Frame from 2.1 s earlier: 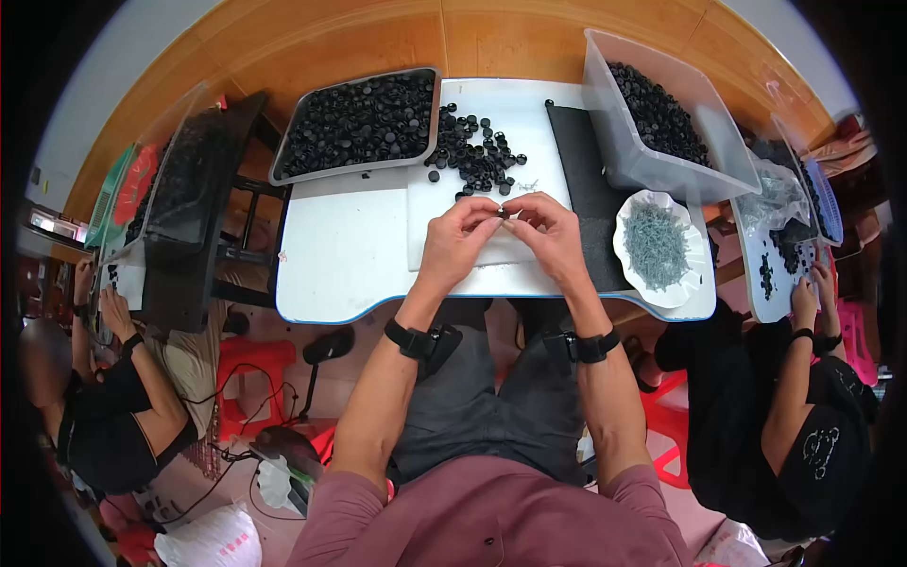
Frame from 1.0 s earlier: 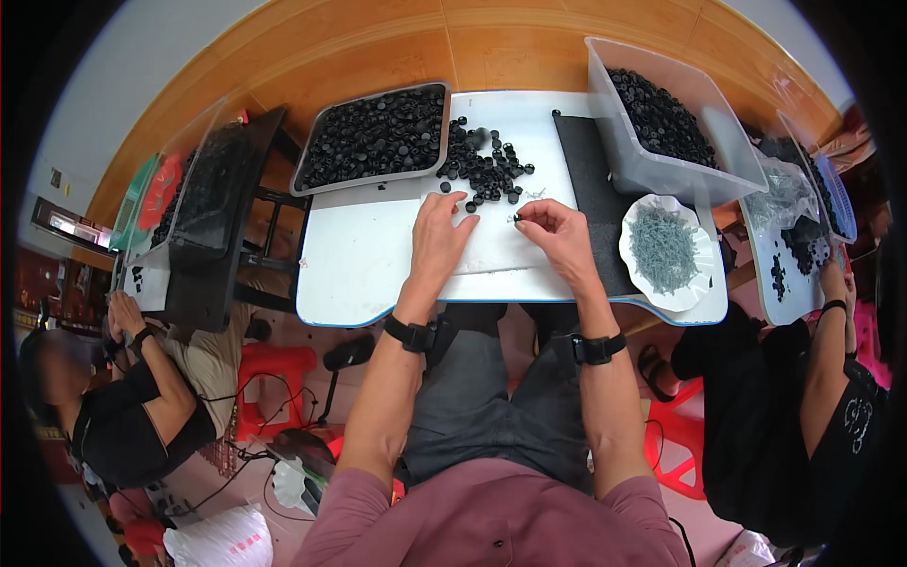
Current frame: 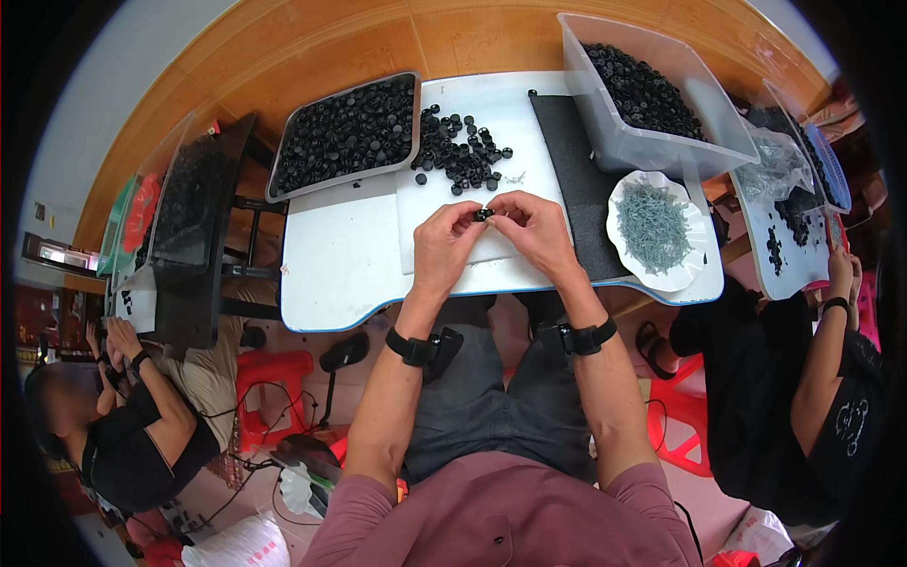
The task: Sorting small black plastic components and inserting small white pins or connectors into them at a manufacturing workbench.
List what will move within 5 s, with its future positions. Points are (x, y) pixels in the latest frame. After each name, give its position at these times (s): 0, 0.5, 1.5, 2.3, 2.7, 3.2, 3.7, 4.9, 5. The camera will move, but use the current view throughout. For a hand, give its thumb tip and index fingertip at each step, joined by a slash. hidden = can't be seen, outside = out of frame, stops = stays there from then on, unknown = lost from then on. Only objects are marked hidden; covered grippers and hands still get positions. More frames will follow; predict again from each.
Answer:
right hand: (492, 219)/(491, 206) (494, 216)/(491, 209) (489, 211)/(488, 207) (496, 213)/(492, 209) (495, 212)/(490, 204) (495, 214)/(490, 206) (496, 210)/(492, 202) (510, 206)/(509, 200) (511, 205)/(510, 199)

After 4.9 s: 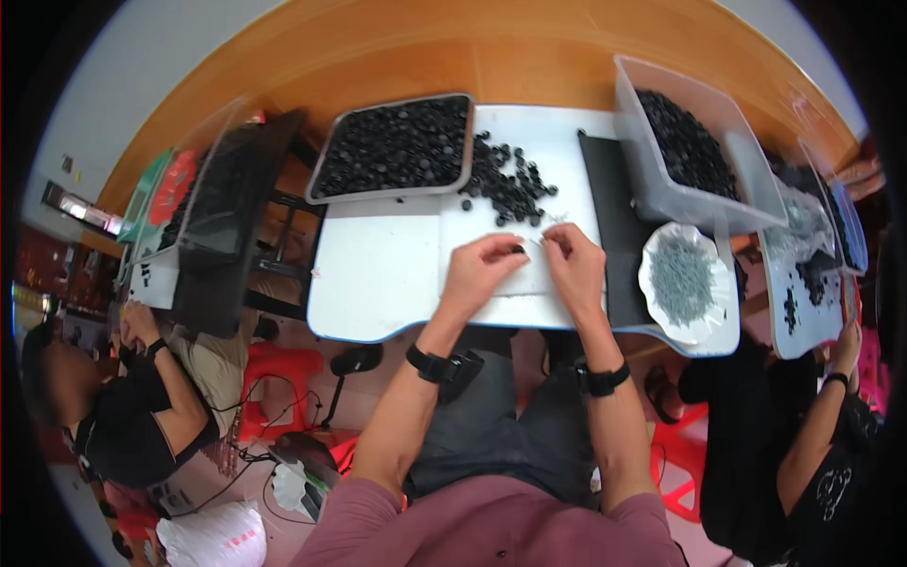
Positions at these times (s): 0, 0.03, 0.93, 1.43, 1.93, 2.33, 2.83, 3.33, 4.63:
small black plastic cap: hidden hidden hidden (493, 222) (523, 242) (508, 239) (509, 243) (509, 243) hidden
small black plastic cap: hidden hidden hidden hidden hidden hidden (516, 217) (516, 212) (520, 245)
small pale gray pin: hidden hidden hidden hidden (538, 236) (551, 225) (551, 220) (551, 222) (530, 244)
left hand: (515, 256)/(513, 242) (520, 259)/(517, 244) (464, 187)/(460, 165) (501, 233)/(493, 217) (528, 252)/(520, 233) (517, 247)/(506, 232) (510, 225)/(513, 208) (517, 222)/(514, 208) (522, 254)/(516, 228)
right hand: (547, 243)/(546, 236) (548, 242)/(547, 236) (562, 230)/(561, 224) (540, 235)/(540, 230) (545, 236)/(545, 227) (551, 233)/(553, 226) (556, 229)/(558, 222) (555, 228)/(557, 222) (539, 244)/(537, 236)

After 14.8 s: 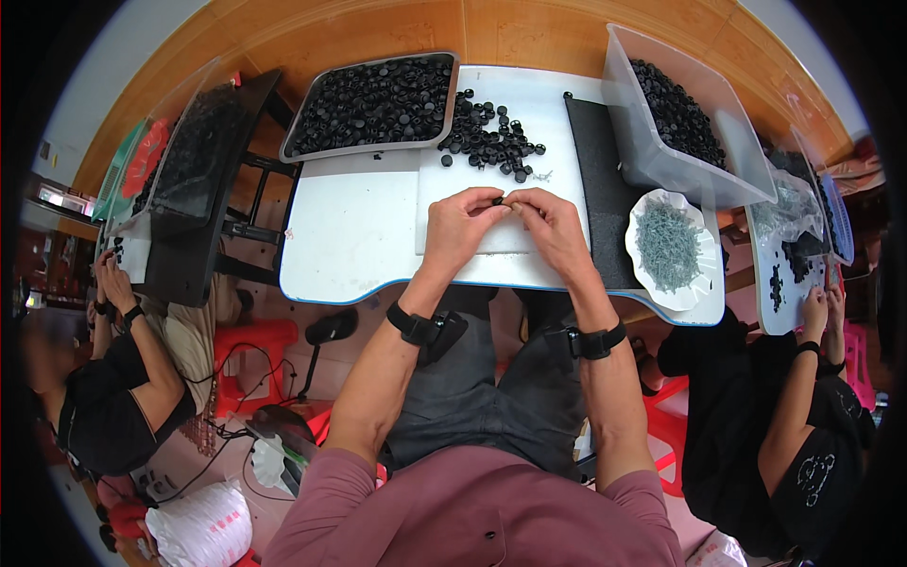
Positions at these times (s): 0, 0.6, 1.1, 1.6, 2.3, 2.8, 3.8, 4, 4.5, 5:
small black plastic cap: hidden hidden hidden (479, 169) (487, 193) (487, 195) (498, 203) stops
small pale gray pin: hidden hidden hidden hidden (547, 174) (552, 174) (506, 200) stops
left hand: (504, 210)/(498, 194) (509, 212)/(503, 197) (420, 103)/(414, 74) (484, 175)/(481, 165) (490, 200)/(489, 188) (487, 203)/(487, 193) (499, 210)/(496, 194) stops
right hand: (517, 206)/(510, 199) (534, 200)/(528, 192) (532, 193)/(527, 185) (538, 197)/(532, 187) (559, 172)/(553, 167) (557, 182)/(551, 174) (511, 200)/(510, 194) stops

